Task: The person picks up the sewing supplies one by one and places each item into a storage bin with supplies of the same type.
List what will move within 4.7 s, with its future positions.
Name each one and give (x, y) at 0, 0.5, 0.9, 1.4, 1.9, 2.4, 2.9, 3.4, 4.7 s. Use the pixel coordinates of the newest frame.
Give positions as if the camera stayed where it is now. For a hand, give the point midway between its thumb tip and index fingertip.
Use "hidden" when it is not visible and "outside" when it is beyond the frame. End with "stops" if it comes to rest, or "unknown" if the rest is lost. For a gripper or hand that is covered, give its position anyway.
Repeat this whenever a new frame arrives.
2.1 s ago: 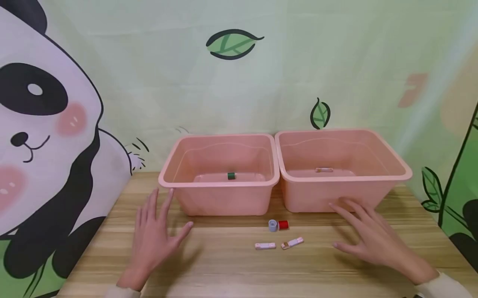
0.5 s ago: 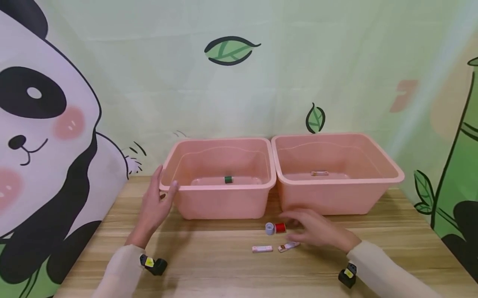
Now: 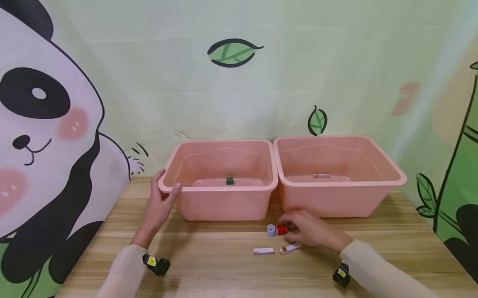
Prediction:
red thread spool: (282, 230) (282, 233) (283, 231) (282, 230) (283, 231) (285, 227) (287, 222) (288, 212) (275, 168)
right hand: (275, 225) (277, 228) (277, 227) (277, 225) (277, 225) (280, 221) (282, 216) (281, 209) (271, 169)

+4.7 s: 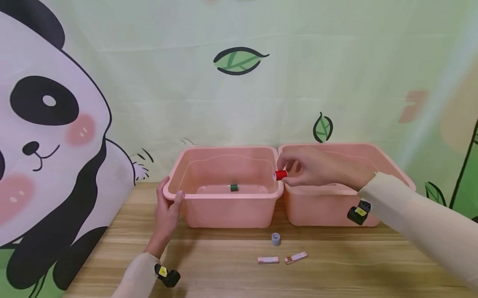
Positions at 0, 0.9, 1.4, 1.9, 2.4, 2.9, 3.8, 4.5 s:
red thread spool: (280, 175) (259, 151) (253, 149) (250, 150) (249, 150) (248, 150) (254, 189) (254, 189)
right hand: (276, 176) (256, 155) (250, 152) (247, 153) (246, 154) (244, 152) (240, 147) (245, 157)

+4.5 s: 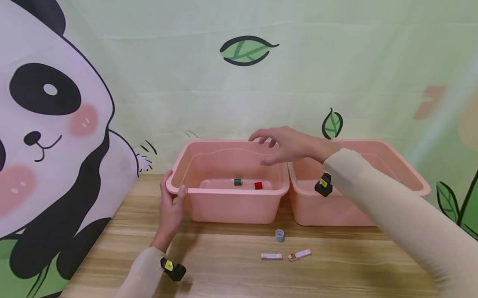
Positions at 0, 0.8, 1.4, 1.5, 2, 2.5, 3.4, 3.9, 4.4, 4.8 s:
right hand: (250, 152) (265, 168) (273, 190) (274, 195) (276, 213) (274, 230) stops

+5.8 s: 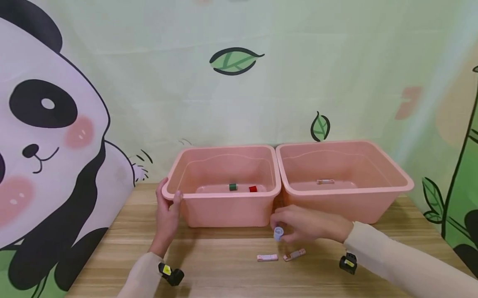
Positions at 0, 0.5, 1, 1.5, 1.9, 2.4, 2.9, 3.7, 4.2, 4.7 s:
light blue thread spool: (278, 233) (277, 231) (277, 226) (278, 218) (276, 211) (277, 201) (276, 196) (275, 189) (271, 176) (267, 167)
right hand: (272, 230) (270, 228) (269, 223) (270, 214) (269, 208) (269, 201) (269, 195) (269, 188) (266, 178) (262, 169)

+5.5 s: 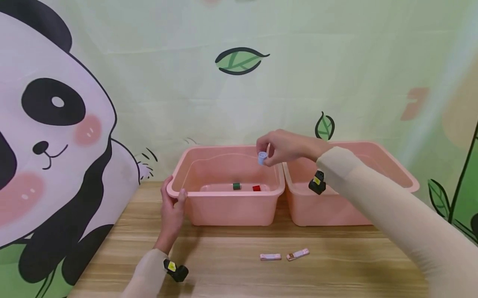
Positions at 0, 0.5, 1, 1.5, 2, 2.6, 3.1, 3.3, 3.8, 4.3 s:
light blue thread spool: (262, 158) (255, 152) (246, 151) (245, 151) (244, 158) (249, 188) stops
right hand: (257, 161) (250, 155) (243, 153) (241, 154) (239, 155) (239, 155) (238, 158) (238, 157) (241, 157) (250, 160)

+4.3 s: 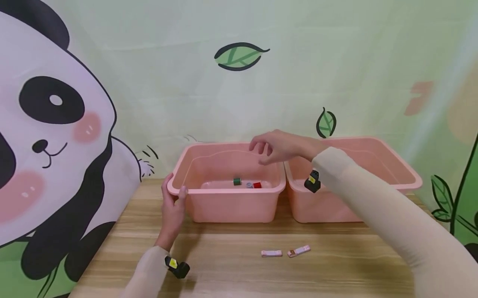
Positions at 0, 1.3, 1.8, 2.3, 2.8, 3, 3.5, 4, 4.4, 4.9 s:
right hand: (250, 158) (278, 176) (283, 194) (284, 213) (282, 230) (282, 236) (289, 245) (292, 246) stops

